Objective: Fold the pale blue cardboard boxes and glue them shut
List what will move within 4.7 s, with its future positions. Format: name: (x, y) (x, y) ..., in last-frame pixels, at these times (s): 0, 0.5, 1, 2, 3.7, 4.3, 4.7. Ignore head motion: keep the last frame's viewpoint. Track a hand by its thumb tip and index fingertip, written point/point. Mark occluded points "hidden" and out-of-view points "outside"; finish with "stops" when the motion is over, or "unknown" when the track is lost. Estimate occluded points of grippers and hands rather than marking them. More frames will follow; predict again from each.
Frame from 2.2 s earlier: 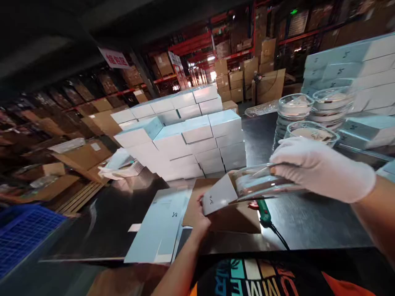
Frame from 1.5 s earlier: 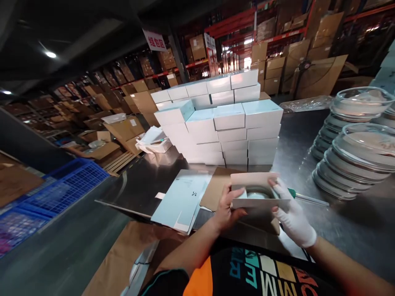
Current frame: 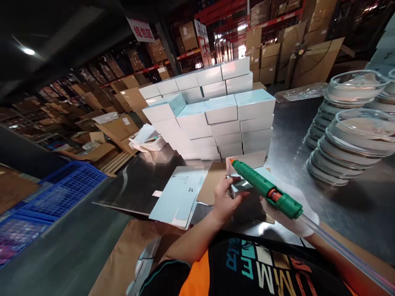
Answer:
green hot glue gun: hidden (287, 175) (283, 185) stops
pale blue cardboard box: (247, 187) (246, 191) (248, 191) (244, 188) (190, 103) stops
pale blue cardboard box: (180, 196) (180, 196) (180, 196) (180, 196) hidden (191, 176) (243, 193)
left hand: (248, 191)/(240, 180) (236, 183)/(230, 176) (237, 187)/(232, 177) (239, 199)/(238, 185) unknown

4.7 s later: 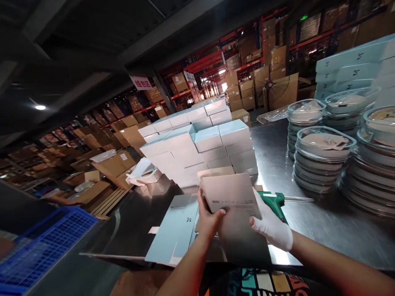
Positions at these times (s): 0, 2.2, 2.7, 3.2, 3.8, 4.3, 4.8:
green hot glue gun: (273, 201) hidden (270, 185) (276, 230) stops
pale blue cardboard box: (236, 214) (234, 212) (235, 219) (242, 221) (231, 217) (241, 219) (242, 206)
clear glass lidded dish: (384, 123) (384, 123) (384, 123) (384, 123) (384, 123) (384, 123) outside
left hand: (227, 212)/(202, 186) (238, 211)/(227, 199) (220, 210)/(215, 198) (229, 213)/(227, 199) (228, 214)/(231, 209) (223, 206)/(222, 183) unknown

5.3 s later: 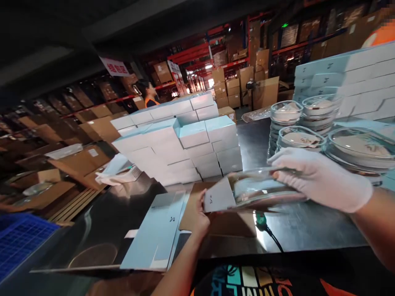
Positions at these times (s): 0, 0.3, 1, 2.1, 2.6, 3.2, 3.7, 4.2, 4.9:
green hot glue gun: (260, 220) (260, 220) (260, 220) hidden (247, 183) (243, 193) stops
pale blue cardboard box: (227, 193) (228, 193) (220, 205) (219, 202) (217, 205) (219, 206) (215, 208) (223, 209) (175, 124)
pale blue cardboard box: (156, 230) (156, 230) (156, 230) (156, 230) (156, 230) (156, 230) (156, 230) (156, 230) (167, 226)
left hand: (219, 208)/(202, 191) (226, 221)/(213, 206) (216, 215)/(209, 198) (219, 204)/(212, 195) (210, 202)/(205, 194) (211, 206)/(210, 197) (212, 212)/(214, 204) (214, 215)/(218, 201) (154, 220)/(145, 221)
right hand: (279, 164)/(276, 168) (247, 180)/(240, 167) (234, 186)/(234, 175) unknown

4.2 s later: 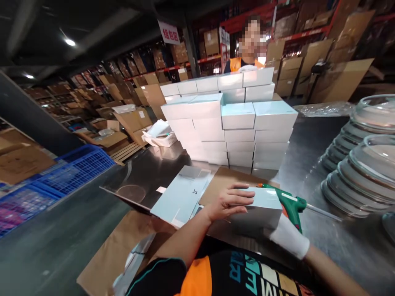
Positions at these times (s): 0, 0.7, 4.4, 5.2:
green hot glue gun: (289, 204) (289, 204) (290, 210) (310, 215)
pale blue cardboard box: (258, 210) (239, 101) stops
pale blue cardboard box: (183, 194) (190, 196) (255, 208) (263, 211)
left hand: (247, 212)/(254, 200) (181, 187)/(174, 184) (240, 184)/(235, 174) (254, 210)/(255, 194)
right hand: (261, 220)/(261, 194) (253, 92)/(254, 96) (289, 191)/(292, 205) (273, 216)/(264, 200)

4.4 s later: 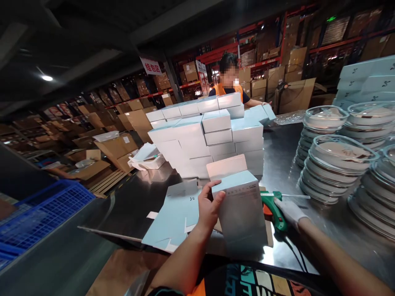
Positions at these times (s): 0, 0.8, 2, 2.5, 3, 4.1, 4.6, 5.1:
green hot glue gun: (273, 207) (280, 205) (280, 205) (280, 205) (280, 205) hidden (274, 190) (282, 206)
pale blue cardboard box: (239, 210) (248, 211) hidden (247, 201) (242, 207) (240, 203) (237, 204) (240, 209)
clear glass lidded dish: (341, 153) (341, 153) (314, 144) hidden hidden hidden hidden hidden
left hand: (224, 191)/(220, 183) (239, 212)/(238, 197) unknown
right hand: (269, 191)/(273, 202) (254, 213)/(243, 200) (336, 140)/(333, 145) (278, 182)/(273, 173) (251, 189)/(253, 182) unknown

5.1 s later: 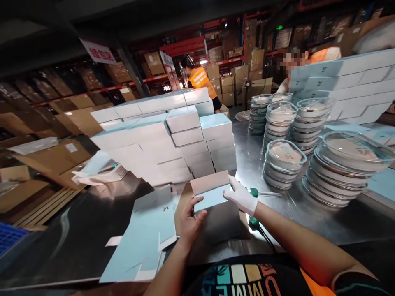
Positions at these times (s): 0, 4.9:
pale blue cardboard box: (216, 210) (216, 113)
pale blue cardboard box: (142, 237) (217, 219)
left hand: (204, 209)/(201, 200) (198, 203)/(197, 191)
right hand: (222, 189)/(220, 178) (244, 179)/(238, 178)

